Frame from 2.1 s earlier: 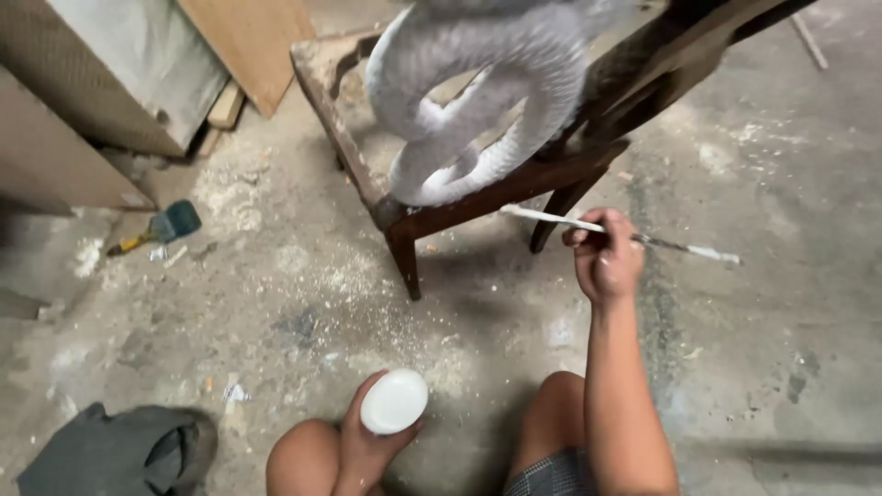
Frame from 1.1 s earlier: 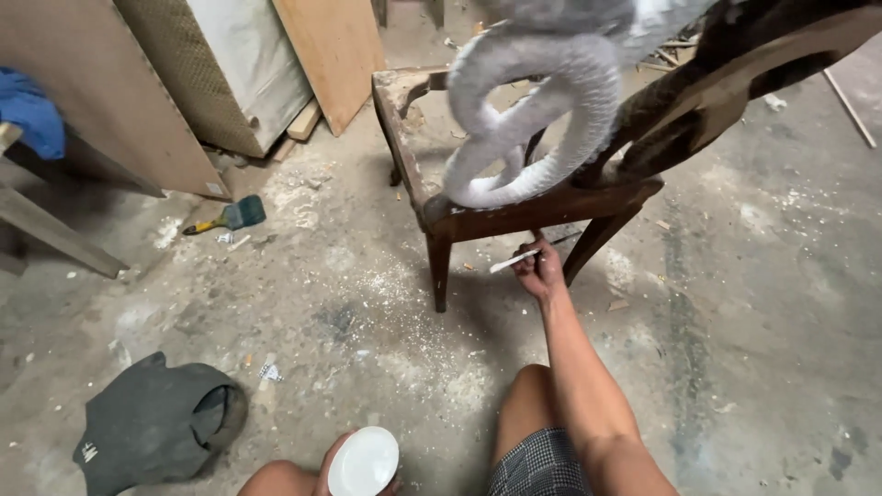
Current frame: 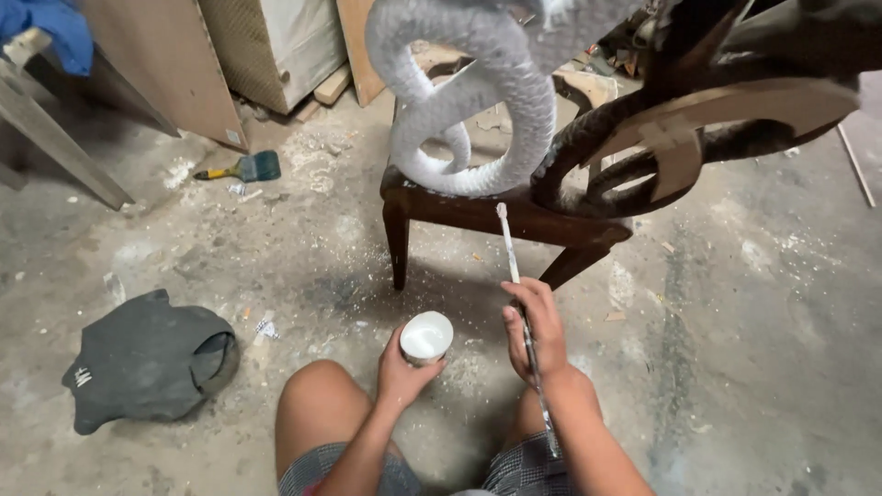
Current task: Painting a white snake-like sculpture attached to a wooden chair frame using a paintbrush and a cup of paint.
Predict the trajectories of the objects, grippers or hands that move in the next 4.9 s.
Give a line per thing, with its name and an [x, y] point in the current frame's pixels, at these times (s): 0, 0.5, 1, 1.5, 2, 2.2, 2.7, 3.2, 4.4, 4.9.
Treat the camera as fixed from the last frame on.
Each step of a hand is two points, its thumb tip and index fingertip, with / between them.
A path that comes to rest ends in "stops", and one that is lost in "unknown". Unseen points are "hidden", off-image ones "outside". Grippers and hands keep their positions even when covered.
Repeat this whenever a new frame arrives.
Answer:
long thin paintbrush: [526, 331] [538, 304] [583, 216] [584, 219] [587, 203] [567, 226] [554, 235] [564, 232] [565, 225] [526, 248]
paper cup of white paint: [426, 339] [438, 334] [441, 345] [440, 348] [444, 350] [445, 349] [449, 351] stops
left hand: [440, 365]/[414, 326] [453, 362]/[425, 319] [457, 374]/[430, 328] [456, 378]/[432, 333] [457, 379]/[433, 333] [458, 378]/[432, 333] [460, 382]/[438, 335] stops
right hand: [507, 309]/[504, 287] [515, 273]/[505, 257] [549, 175]/[533, 173] [557, 183]/[541, 181] [560, 163]/[541, 159] [532, 177]/[522, 165] [518, 191]/[504, 179] [529, 185]/[514, 172] [531, 180]/[519, 166] [504, 202]/[492, 186]

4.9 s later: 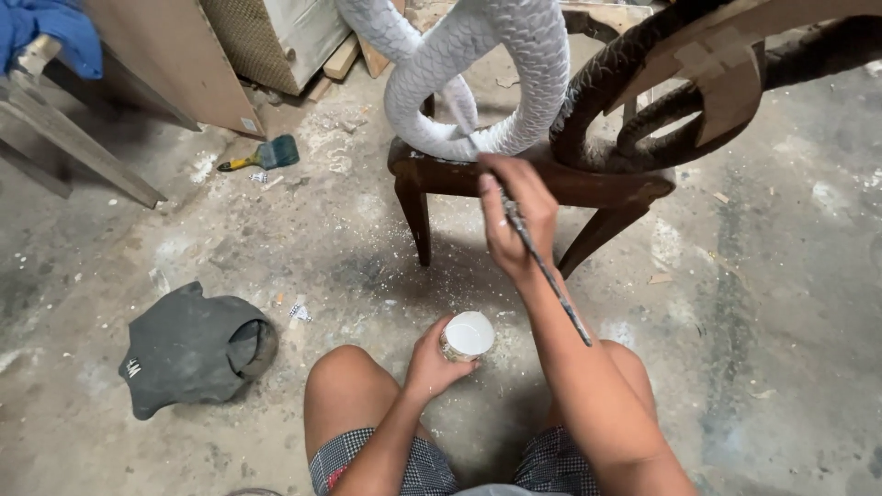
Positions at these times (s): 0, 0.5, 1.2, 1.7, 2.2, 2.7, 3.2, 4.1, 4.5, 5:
long thin paintbrush: [518, 223] [611, 175] [602, 171] [543, 291] [543, 307] [606, 290] [588, 201] [575, 201] [560, 204] [540, 207]
left hand: [476, 370]/[452, 320] [475, 370]/[454, 320] [476, 371]/[454, 321] [473, 360]/[450, 313] [474, 358]/[453, 310] [476, 350]/[448, 306] [474, 353]/[446, 308] [475, 357]/[448, 310] stops
right hand: [487, 173]/[474, 156] [557, 141]/[544, 140] [564, 131]/[548, 139] [500, 308]/[498, 315] [498, 320]/[495, 324] [562, 281]/[561, 287] [545, 165]/[534, 162] [546, 173]/[537, 165] [547, 179]/[537, 169] [528, 178]/[522, 168]

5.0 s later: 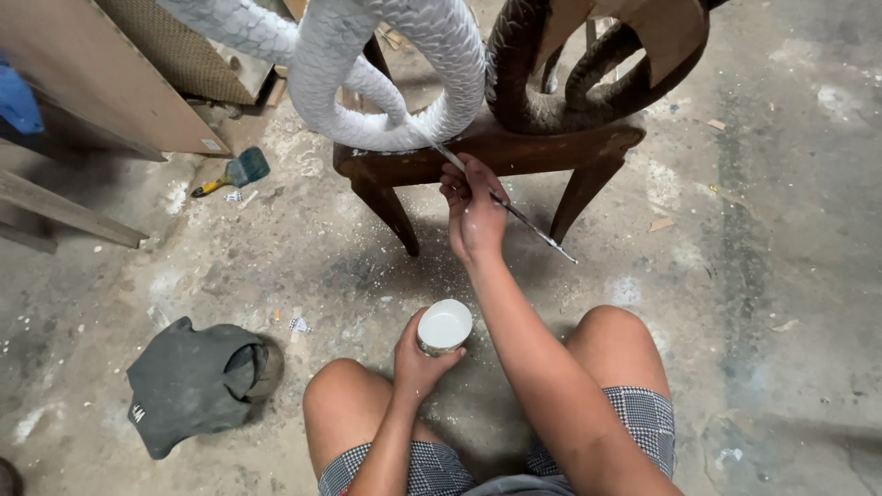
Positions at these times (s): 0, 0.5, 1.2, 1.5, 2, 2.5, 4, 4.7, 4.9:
long thin paintbrush: [491, 193] [503, 163] [506, 178] [516, 194] [583, 210] [564, 182] [458, 329] [537, 323] [434, 283]
paper cup of white paint: [444, 328] [446, 329] [449, 329] [449, 328] [440, 331] [426, 350] [429, 330] [417, 319] [417, 319]
wooden chair frame with white snake sculpture: [489, 72] [489, 72] [489, 72] [489, 72] [489, 72] [471, 65] [377, 114] stops
left hand: [465, 356]/[431, 311] [465, 358]/[434, 312] [467, 358]/[437, 310] [465, 356]/[435, 310] [453, 356]/[423, 314] [438, 376]/[409, 334] [436, 359]/[415, 310] [428, 348]/[404, 301] [428, 349]/[404, 300]
right hand: [472, 165]/[464, 155] [486, 139]/[473, 130] [481, 148]/[469, 146] [488, 165]/[476, 163] [570, 194]/[554, 191] [564, 157]/[536, 170] [413, 333]/[421, 336] [476, 274]/[473, 267] [412, 253]/[404, 218]

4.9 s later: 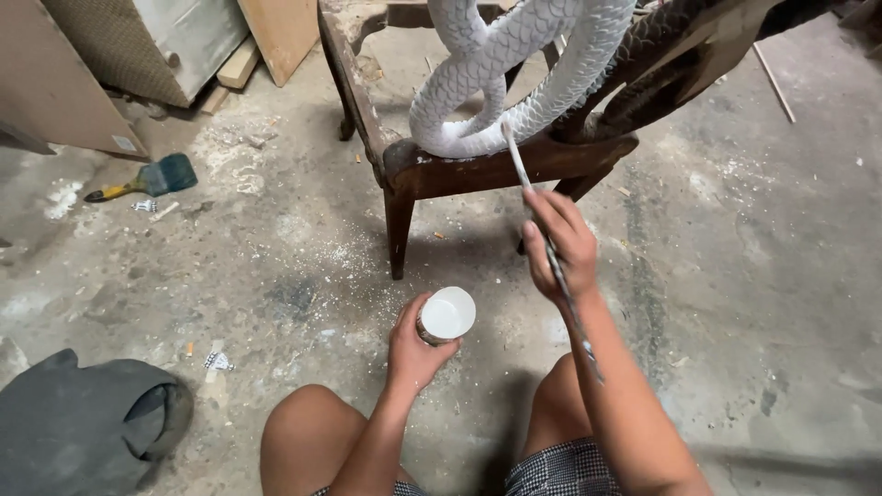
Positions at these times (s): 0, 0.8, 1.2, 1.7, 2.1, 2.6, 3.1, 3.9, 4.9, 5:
long thin paintbrush: [551, 252] [526, 228] [529, 224] [541, 231] [525, 246] [532, 238] [536, 234] [579, 264] [591, 292] [585, 300]
right hand: [529, 224]/[526, 191] [501, 193]/[500, 158] [505, 191]/[506, 156] [514, 181]/[510, 149] [503, 208]/[502, 177] [508, 206]/[507, 177] [513, 203]/[510, 174] [515, 270]/[516, 272] [535, 290]/[532, 295] [522, 303]/[518, 303]

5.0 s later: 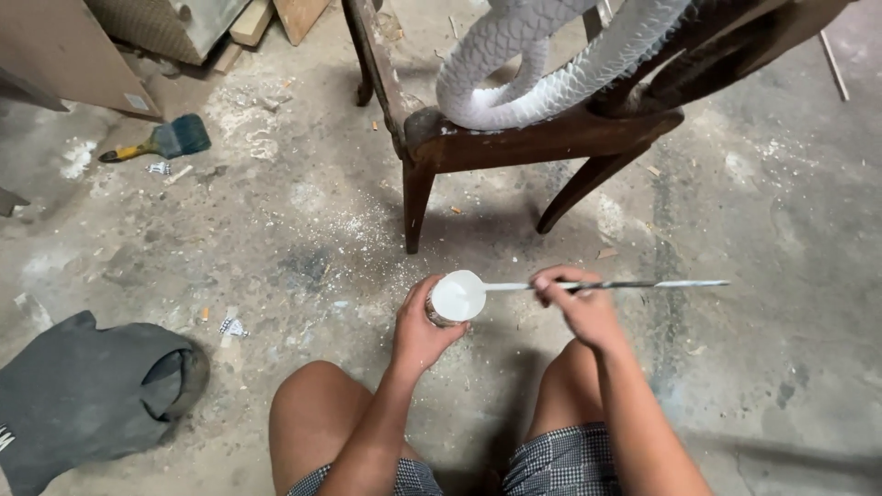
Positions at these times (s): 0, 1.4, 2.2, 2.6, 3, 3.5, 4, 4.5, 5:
long thin paintbrush: [601, 285] [523, 223] [517, 225] [515, 221] [537, 229] [516, 223] [517, 224] [517, 220] [501, 220]
right hand: [535, 285]/[530, 286] [499, 187]/[503, 156] [498, 185]/[502, 150] [495, 185]/[501, 154] [517, 178]/[511, 150] [497, 185]/[494, 156] [497, 185]/[493, 153] [495, 177]/[488, 149] [491, 176]/[487, 148]

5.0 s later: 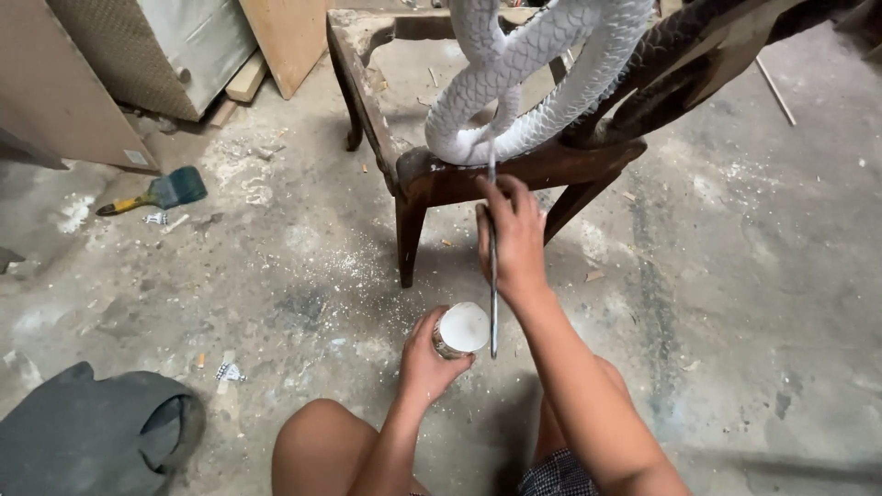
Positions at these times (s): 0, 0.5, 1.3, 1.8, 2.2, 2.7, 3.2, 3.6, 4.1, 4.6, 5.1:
long thin paintbrush: [492, 245] [551, 285] [559, 363] [523, 352] [516, 334] [584, 268] [696, 243] [663, 264] [628, 261] [633, 266] [531, 227]
paper cup of white paint: [460, 331] [452, 319] [450, 332] [439, 345] [427, 328] [448, 305] [461, 308] [480, 310] [465, 311] [454, 301] [421, 289]
left hand: [470, 361]/[447, 310] [464, 348]/[435, 301] [465, 360]/[436, 313] [468, 372]/[428, 331] [466, 368]/[424, 329] [487, 342]/[441, 295] [492, 346]/[455, 284] [492, 346]/[470, 284] [477, 347]/[453, 282] [465, 338]/[443, 276] [447, 323]/[406, 265]
right hand: [480, 205]/[476, 181] [524, 247]/[518, 225] [549, 370]/[551, 361] [524, 360]/[522, 354] [507, 334]/[509, 345] [547, 269]/[541, 274] [640, 258]/[627, 241] [581, 286]/[576, 281] [557, 284]/[545, 277] [591, 280]/[581, 275] [534, 202]/[507, 205]

